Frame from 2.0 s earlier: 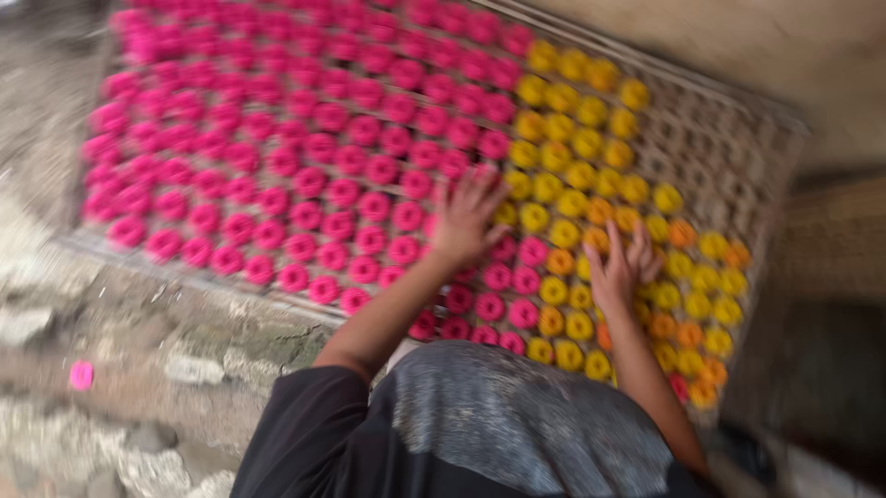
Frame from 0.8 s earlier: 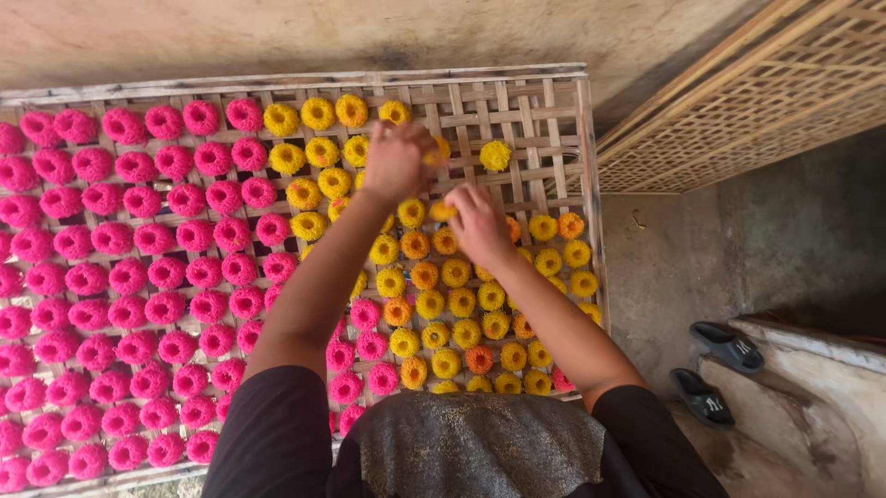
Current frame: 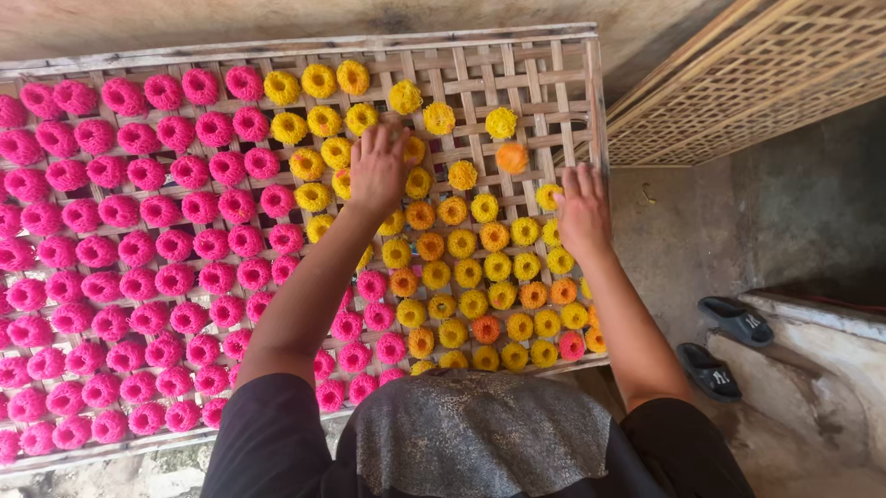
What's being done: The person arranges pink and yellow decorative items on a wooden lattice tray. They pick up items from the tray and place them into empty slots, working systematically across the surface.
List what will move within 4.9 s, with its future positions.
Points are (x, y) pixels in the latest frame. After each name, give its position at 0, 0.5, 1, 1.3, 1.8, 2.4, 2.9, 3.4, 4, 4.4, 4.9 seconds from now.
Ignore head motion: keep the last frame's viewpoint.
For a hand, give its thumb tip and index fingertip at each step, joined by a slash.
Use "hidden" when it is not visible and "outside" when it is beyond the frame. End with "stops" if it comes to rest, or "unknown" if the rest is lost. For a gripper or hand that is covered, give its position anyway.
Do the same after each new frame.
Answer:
orange ring cracker: (577, 202) (577, 198) (577, 195) (565, 172) (524, 164) stops
yellow ring cracker: (550, 196) (576, 165) (548, 167) stops
yellow-orange ring cracker: (462, 174) (462, 174) (465, 156) stops
yellow ring cracker: (525, 231) (525, 231) (525, 231) (525, 231) (527, 223) (527, 191) stops
orange ring cracker: (494, 237) (494, 237) (494, 237) (494, 237) (494, 237) (510, 214) stops
yellow ring cracker: hidden hidden hidden hidden (586, 203) (586, 203) (590, 200) (594, 197) (568, 191) stops
left hand: (415, 158)/(404, 124) (424, 150)/(423, 135) (459, 180)/(462, 152) (483, 213)/(480, 180) (467, 243)/(457, 206) (467, 232)/(468, 225) (436, 171)/(418, 145) (428, 154)/(434, 144) (430, 207)/(421, 182) (429, 235)/(421, 216) (444, 218)/(437, 202)
right hand: (552, 194)/(557, 171) (572, 192)/(585, 161) (568, 205)/(579, 188) (550, 182)/(562, 171) (522, 221)/(538, 210) (501, 228)/(512, 210) (549, 220)/(568, 199) (577, 209)/(599, 197) (464, 194)/(472, 180) (504, 236)/(507, 221) (488, 243)/(494, 224)

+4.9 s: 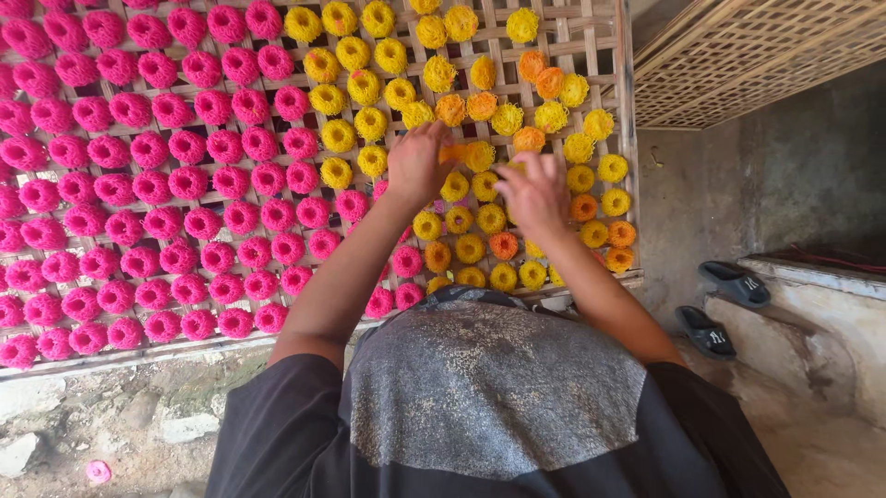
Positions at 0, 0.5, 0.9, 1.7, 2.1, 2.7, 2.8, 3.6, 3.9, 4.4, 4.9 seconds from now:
red-orange ring cracker: (504, 245) (504, 245) (504, 245) (504, 245) (504, 245) (504, 245) (504, 245) (504, 245) (517, 227) hidden hidden
left hand: (450, 155)/(443, 137) (453, 195)/(443, 171) (445, 157)/(441, 147) (441, 186)/(438, 171) (443, 194)/(444, 173) (452, 242)/(456, 211) (454, 239)/(455, 208) (486, 235)/(494, 224) (485, 237)/(490, 216) (525, 226)/(529, 219) (532, 220)/(538, 201)
right hand: (494, 186)/(502, 165) (483, 185)/(490, 175) (488, 206)/(497, 188) (528, 174)/(545, 154) (503, 197)/(524, 182) (545, 167)/(570, 149) (540, 166)/(563, 153) (547, 188)/(553, 173) (533, 204)/(548, 186) (576, 190)/(593, 175) (569, 193)/(587, 180)

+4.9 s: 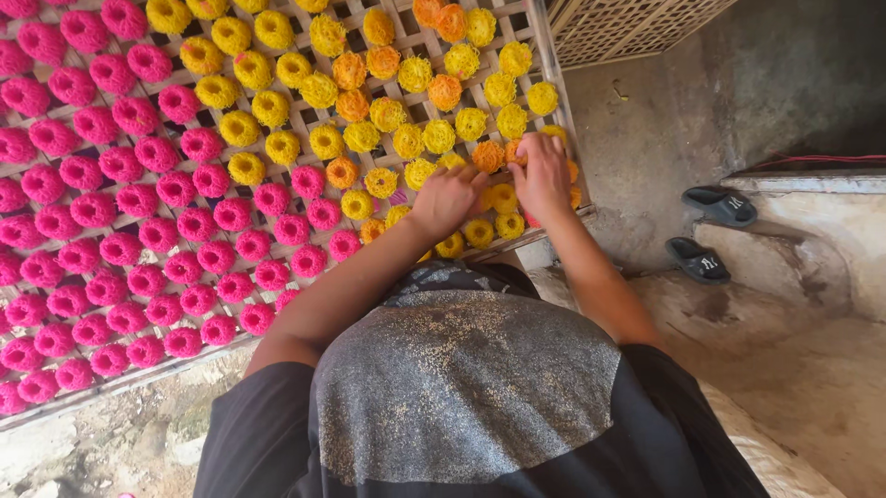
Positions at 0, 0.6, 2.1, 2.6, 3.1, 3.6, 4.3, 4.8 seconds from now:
red-pink ring cracker: (535, 209) (535, 209) (535, 209) (535, 209) (540, 202) (552, 204) (563, 204) (563, 204)
orange ring cracker: (560, 200) (560, 200) (562, 187) (566, 190) stops
left hand: (476, 202)/(479, 181) (500, 206)/(509, 196) (477, 230)/(491, 215) (480, 239)/(478, 218) (460, 224)/(457, 218) (415, 261)/(420, 245) (433, 270)/(423, 246) (422, 246)/(422, 233)
right hand: (510, 165)/(522, 149) (549, 144)/(555, 120) (560, 180)/(567, 161) (556, 201)/(575, 175) (538, 218)/(549, 201) (547, 217)/(562, 200) (464, 258)/(450, 234) (462, 230)/(442, 218)

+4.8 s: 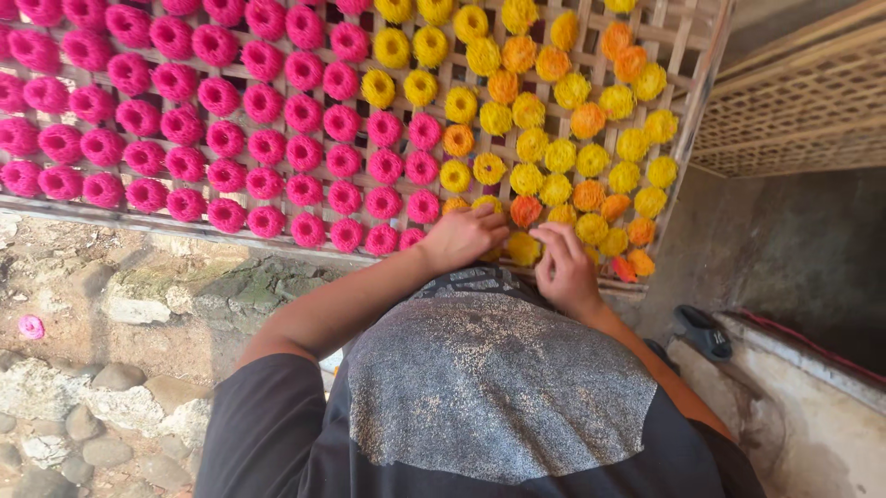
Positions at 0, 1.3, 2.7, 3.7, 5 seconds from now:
left hand: (497, 243)/(503, 231) outside outside outside outside
right hand: (541, 249)/(532, 228) outside outside outside (428, 4)/outside

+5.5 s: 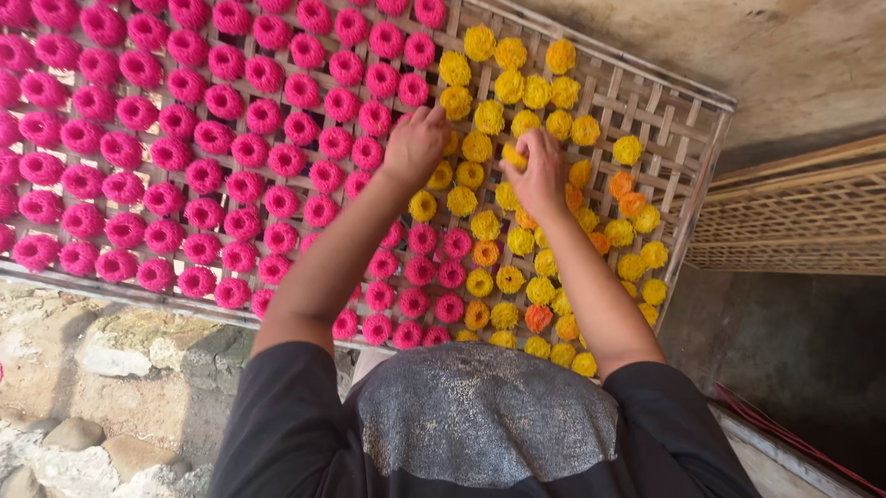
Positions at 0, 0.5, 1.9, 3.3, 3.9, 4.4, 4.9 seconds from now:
pink ring cracker: hidden hidden hidden hidden (455, 276) (447, 242) (447, 242)
left hand: (438, 141)/(441, 132) (435, 124)/(438, 117) (427, 196)/(427, 185) (424, 263)/(426, 249) (426, 259)/(422, 233) (392, 325)/(393, 304) (402, 315)/(396, 295)
right hand: (495, 166)/(516, 151) (473, 178)/(488, 164) (490, 253)/(503, 234) (455, 279)/(457, 264) (454, 298)/(457, 277) (414, 295)/(405, 272) (428, 325)/(418, 298)

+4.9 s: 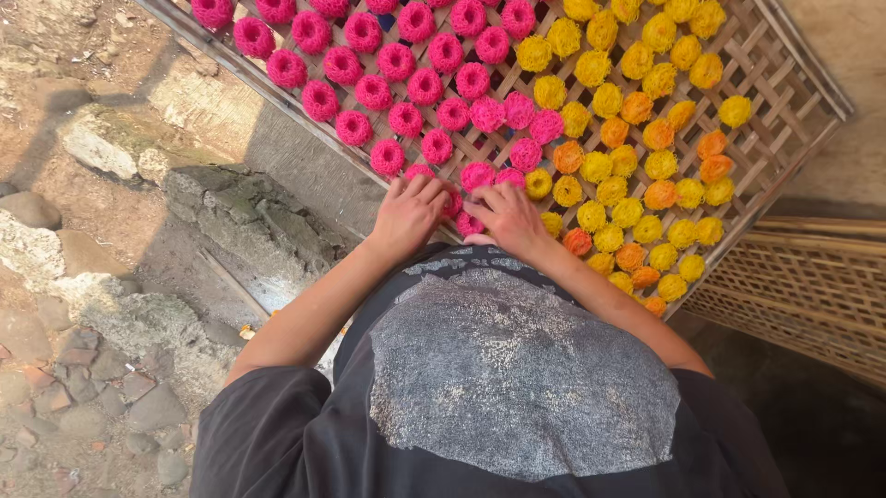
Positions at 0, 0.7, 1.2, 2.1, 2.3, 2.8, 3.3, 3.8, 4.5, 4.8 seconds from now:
left hand: (446, 222)/(448, 198) (446, 179)/(437, 170) (480, 242)/(492, 236) (508, 275)/(505, 254) (517, 258)/(532, 243) (498, 229)/(530, 201) (474, 182)/(494, 113) outside outside outside
right hand: (468, 243)/(469, 209) (516, 234)/(520, 223) (516, 193)/(536, 172) (548, 255)/(561, 237) (561, 252)/(573, 239) (556, 229)/(572, 212) (498, 116)/(531, 79) outside outside outside

